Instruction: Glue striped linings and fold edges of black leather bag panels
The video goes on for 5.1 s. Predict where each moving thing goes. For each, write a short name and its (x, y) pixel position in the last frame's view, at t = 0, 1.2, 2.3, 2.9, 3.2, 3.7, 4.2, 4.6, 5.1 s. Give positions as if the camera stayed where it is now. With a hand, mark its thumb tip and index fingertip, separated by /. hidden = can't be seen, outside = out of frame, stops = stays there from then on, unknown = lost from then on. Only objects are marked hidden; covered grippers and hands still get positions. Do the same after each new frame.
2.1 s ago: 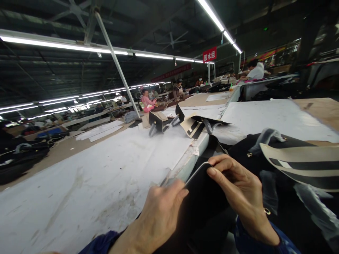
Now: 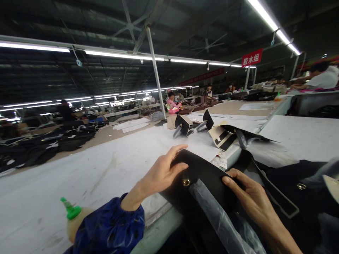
black leather bag panel with wrapped handle: (207, 194) (291, 180) hidden hidden hidden hidden hidden hidden hidden
bag panel with beige striped lining: (224, 137) hidden (199, 147) (184, 155) (185, 156) (187, 155) (223, 173) (224, 171) (229, 173)
plain black leather sheet: hidden hidden (209, 215) (209, 215) (211, 229) (198, 188) (236, 149) (236, 161) (243, 157)
left hand: (187, 164)/(187, 147) (182, 150)/(178, 148) (187, 161)/(183, 154) (178, 159)/(179, 154) (176, 158)/(179, 154) (175, 152)/(178, 151) (214, 174)/(219, 177) (225, 186)/(229, 168) (221, 186)/(229, 169)
right hand: (222, 177)/(225, 186) outside (196, 156)/(198, 153) (217, 237)/(203, 203) (213, 212)/(212, 203) (229, 173)/(225, 174) (239, 182)/(238, 181) (235, 182)/(223, 177) (237, 183)/(224, 178)

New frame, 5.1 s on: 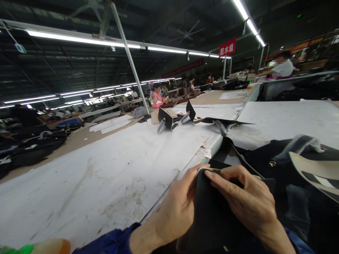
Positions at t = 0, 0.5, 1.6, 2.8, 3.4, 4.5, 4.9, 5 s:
bag panel with beige striped lining: (211, 169) (209, 170) (243, 183) (212, 180) (273, 194) (216, 153) (217, 151) (213, 150)
left hand: (203, 185)/(210, 165) (198, 183)/(212, 163) (198, 182)/(203, 181) (193, 195)/(212, 179) (183, 186)/(185, 193) (172, 183)/(157, 201) (174, 176)/(185, 164) (171, 171)/(181, 162)
right hand: (220, 178)/(206, 176) (218, 179)/(204, 175) (208, 185)/(196, 176) (227, 174)/(217, 169) (213, 184)/(200, 180) (239, 157)/(239, 155) (246, 153)/(251, 154) (246, 155)/(252, 156)

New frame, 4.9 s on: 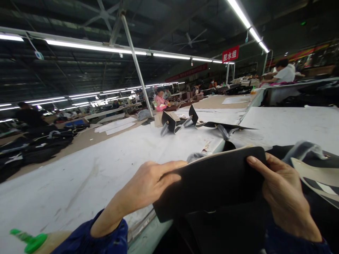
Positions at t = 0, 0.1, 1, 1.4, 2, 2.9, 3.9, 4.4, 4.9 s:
bag panel with beige striped lining: (217, 154) (214, 153) (221, 160) (220, 162) (219, 163) (219, 173) (213, 189) (249, 215) (187, 220)
plain black leather sheet: (211, 185) (214, 179) (207, 203) (206, 206) (203, 207) (219, 213) (221, 222) (217, 235) hidden
left hand: (178, 175)/(187, 165) (174, 171)/(183, 163) (196, 179)/(195, 177) (200, 180)/(198, 179) (194, 178)/(198, 186) (200, 186)/(207, 191) (203, 197)/(198, 210) (204, 196)/(208, 207) (174, 156)/(195, 160)
right hand: (245, 156)/(250, 157) (244, 157)/(251, 160) (233, 171)/(242, 170) (227, 172)/(235, 174) (223, 172)/(228, 178) (229, 175)/(238, 186) (225, 180)/(231, 200) unknown

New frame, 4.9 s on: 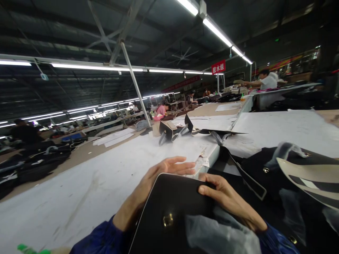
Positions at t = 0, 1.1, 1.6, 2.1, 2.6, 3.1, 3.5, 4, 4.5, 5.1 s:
bag panel with beige striped lining: (183, 215) (199, 214) (201, 192) hidden hidden hidden hidden hidden hidden hidden
bag panel with beige striped lining: (311, 182) (311, 182) (311, 182) (311, 182) outside outside (275, 173) (299, 212) (299, 212) (329, 229)
right hand: (196, 187)/(200, 193) (202, 184)/(202, 182) (232, 182)/(232, 186) outside/(326, 142) (285, 171)/(288, 161) (307, 181)/(307, 172) (231, 168)/(226, 163) (250, 168)/(255, 162) (254, 158)/(256, 154) (265, 159)/(264, 156)

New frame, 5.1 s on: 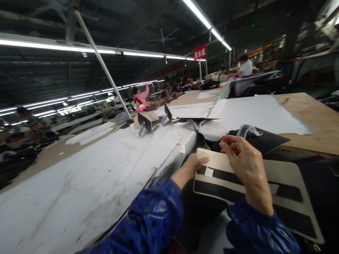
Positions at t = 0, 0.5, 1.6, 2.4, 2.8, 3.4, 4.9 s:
bag panel with beige striped lining: (254, 190) hidden (138, 162) (141, 160) (138, 159) (142, 160) (149, 156)
plain black leather sheet: (189, 201) (189, 201) (189, 201) (189, 201) (189, 201) (187, 172) (170, 189)
right hand: (219, 141)/(220, 139) (197, 161)/(194, 160) (188, 179)/(188, 177) (182, 192)/(177, 182) (176, 194)/(170, 185) (184, 153)/(188, 153) (174, 164)/(160, 158)

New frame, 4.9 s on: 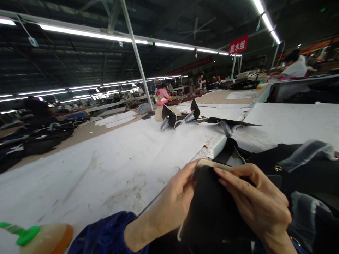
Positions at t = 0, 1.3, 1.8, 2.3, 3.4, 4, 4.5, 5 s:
bag panel with beige striped lining: (212, 164) (219, 168) (210, 168) (202, 173) (211, 171) (204, 166) (204, 166) (202, 166)
plain black leather sheet: (215, 208) (223, 215) (223, 219) (212, 220) (226, 209) (213, 200) (221, 197) (221, 194)
left hand: (204, 178)/(213, 161) (207, 188)/(216, 161) (207, 188)/(220, 173) (200, 174)/(203, 182) (189, 172)/(195, 179) (184, 164)/(186, 175) (177, 173)/(188, 175) (180, 172)/(189, 173)
right hand: (223, 176)/(215, 167) (226, 177)/(214, 171) (226, 175)/(213, 171) (213, 177)/(197, 173) (224, 172)/(225, 177) (223, 170)/(222, 158) (236, 169)/(234, 166) (227, 165)/(225, 161)

